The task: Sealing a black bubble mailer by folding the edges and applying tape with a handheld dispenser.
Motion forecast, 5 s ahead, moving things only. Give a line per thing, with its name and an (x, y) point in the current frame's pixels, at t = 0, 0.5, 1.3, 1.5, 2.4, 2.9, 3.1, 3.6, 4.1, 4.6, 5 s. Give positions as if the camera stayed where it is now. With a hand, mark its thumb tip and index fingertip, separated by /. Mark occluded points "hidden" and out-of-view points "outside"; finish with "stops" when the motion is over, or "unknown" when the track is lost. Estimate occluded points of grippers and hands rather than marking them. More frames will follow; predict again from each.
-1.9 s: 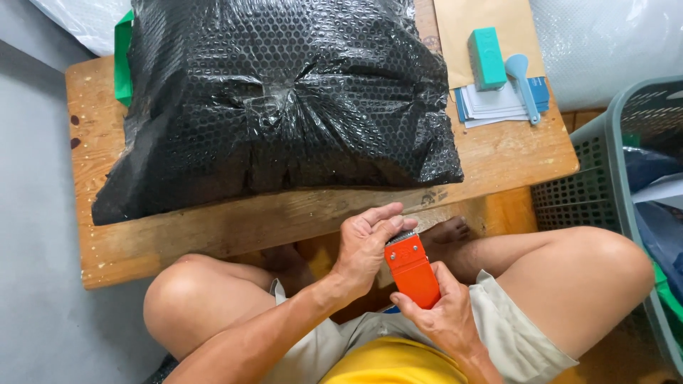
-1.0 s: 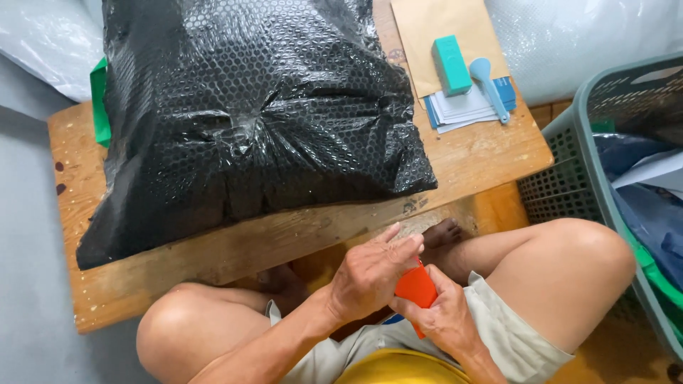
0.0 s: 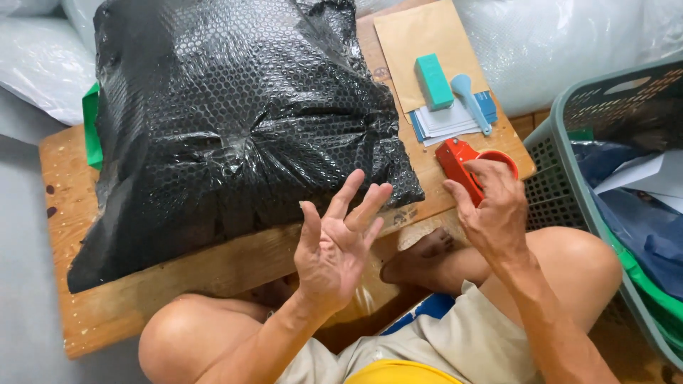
red handheld tape dispenser: (473, 171) (453, 177) stops
black bubble mailer package: (241, 126) (241, 126) (241, 126) (241, 126) (211, 100) (210, 106) (209, 106) (216, 106) (214, 103) (208, 104) (206, 105)
piece of clear tape: (382, 199) (386, 207) (445, 85) (431, 73) (415, 64) (418, 64) (418, 62) (425, 65) (402, 84) (384, 85) (380, 90)
left hand: (302, 206)/(361, 174) (369, 235)/(362, 155) (358, 131)/(352, 80) (369, 125)/(365, 99) (370, 102)/(370, 89) (374, 100)/(371, 87) (392, 136)/(386, 124) (416, 167)/(400, 114) (417, 166)/(399, 112) (418, 164)/(406, 113) (415, 166)/(413, 115)
right hand: (449, 185)/(465, 167) (406, 206)/(403, 203) (440, 92)/(441, 93) (419, 92)/(439, 73) (395, 90)/(419, 70) (390, 102)/(427, 64) (392, 100)/(428, 59) (410, 88)/(438, 63) (407, 87)/(412, 82) (394, 89)/(399, 92) (388, 94)/(394, 95)

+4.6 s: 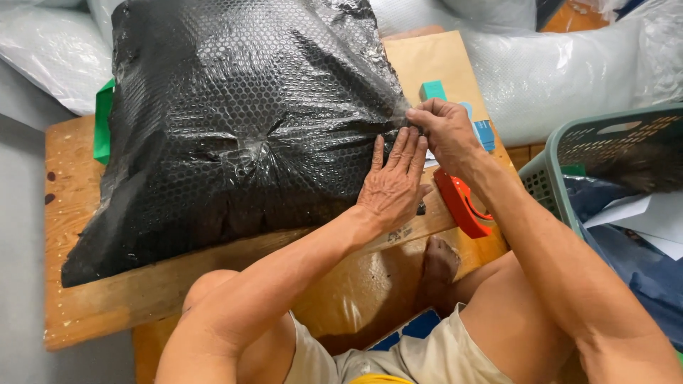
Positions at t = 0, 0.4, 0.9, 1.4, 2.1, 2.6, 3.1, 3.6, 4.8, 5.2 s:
left hand: (430, 188)/(422, 138) (427, 190)/(429, 141) (426, 189)/(430, 142) (424, 194)/(431, 144) (422, 192)/(430, 147) (428, 193)/(431, 148) (421, 193)/(431, 149) (408, 163)/(411, 129) (400, 151)/(382, 86) (394, 133)/(366, 72)
right hand: (412, 114)/(416, 117) (407, 118)/(412, 120) (413, 118)/(416, 115) (403, 123)/(409, 120) (398, 122)/(444, 74) (400, 120)/(423, 90) (399, 117)/(418, 93) (413, 104)/(418, 97) (393, 115)/(408, 96) (406, 112)/(402, 111)

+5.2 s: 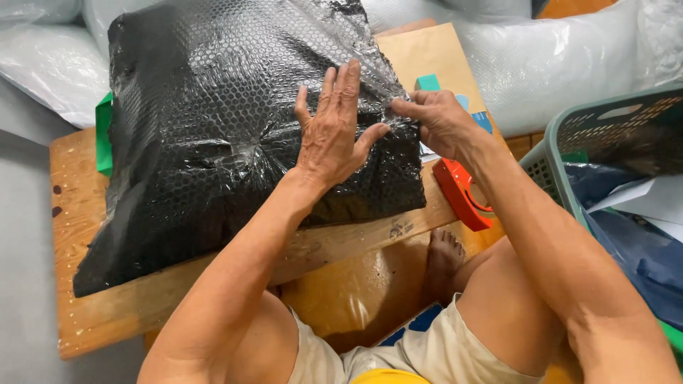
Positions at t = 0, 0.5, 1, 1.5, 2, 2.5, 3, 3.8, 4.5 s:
red handheld tape dispenser: (463, 194) (463, 194) (463, 194) (463, 194) (463, 194) (463, 194) (463, 194) (450, 184) (457, 178)
black bubble mailer package: (250, 125) (252, 120) (256, 117) (256, 125) (259, 122) (250, 116) (238, 123) (232, 118) (225, 114)
left hand: (387, 126)/(353, 66) (279, 94)/(234, 51) (182, 130)/(135, 105) (116, 164)/(74, 145) (112, 175)/(99, 177) (126, 183)/(138, 191) (87, 190)/(97, 194) (99, 163)/(42, 152) (217, 231)/(220, 206)
right hand: (396, 105)/(393, 104) (396, 116)/(390, 108) (390, 101)/(391, 98) (397, 102)/(400, 97) (399, 116)/(404, 102) (401, 105)/(394, 104) (397, 105)/(396, 112) (419, 162)/(453, 113) (303, 214)/(307, 201)

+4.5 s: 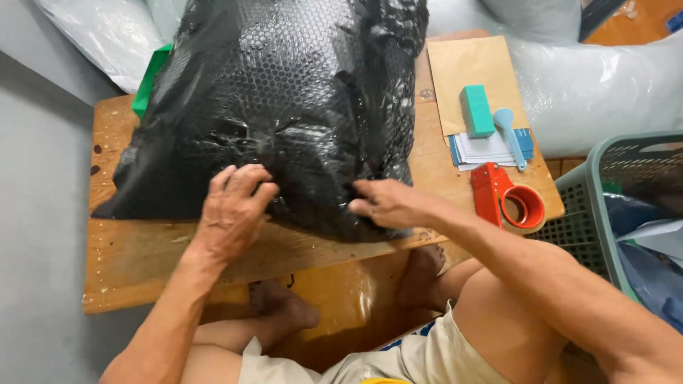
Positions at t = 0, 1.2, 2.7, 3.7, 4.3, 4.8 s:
black bubble mailer package: (288, 101) (280, 109) (292, 128) (292, 125) (291, 125) (288, 129)
left hand: (263, 213)/(272, 189) (161, 143)/(157, 138) (315, 183)/(322, 179) (300, 198)/(297, 191) (277, 214)/(255, 191) (277, 218)/(241, 201)
right hand: (354, 207)/(355, 195) (418, 125)/(432, 120) (338, 223)/(337, 219) (334, 189)/(332, 180) (332, 191)/(339, 174) (344, 189)/(369, 169)

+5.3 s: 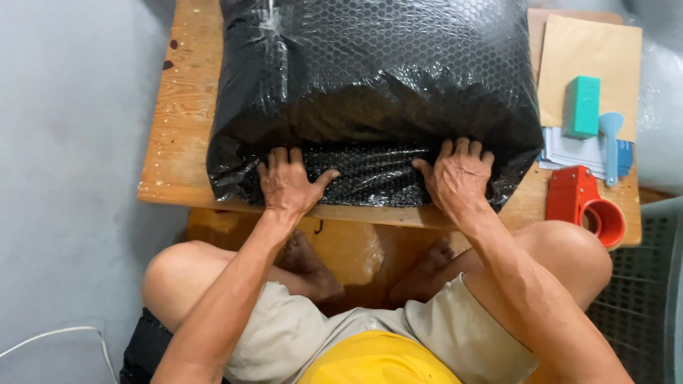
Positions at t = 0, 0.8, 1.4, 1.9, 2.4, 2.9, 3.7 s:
left hand: (335, 177)/(299, 156) (314, 170)/(283, 149) (313, 171)/(277, 143) (311, 171)/(277, 153) (317, 172)/(279, 146) (317, 174)/(282, 147) (310, 166)/(281, 153)
right hand: (416, 163)/(449, 146) (419, 162)/(456, 146) (430, 163)/(472, 153) (449, 168)/(480, 144) (432, 166)/(477, 156) (408, 161)/(420, 147) (405, 184)/(418, 156)

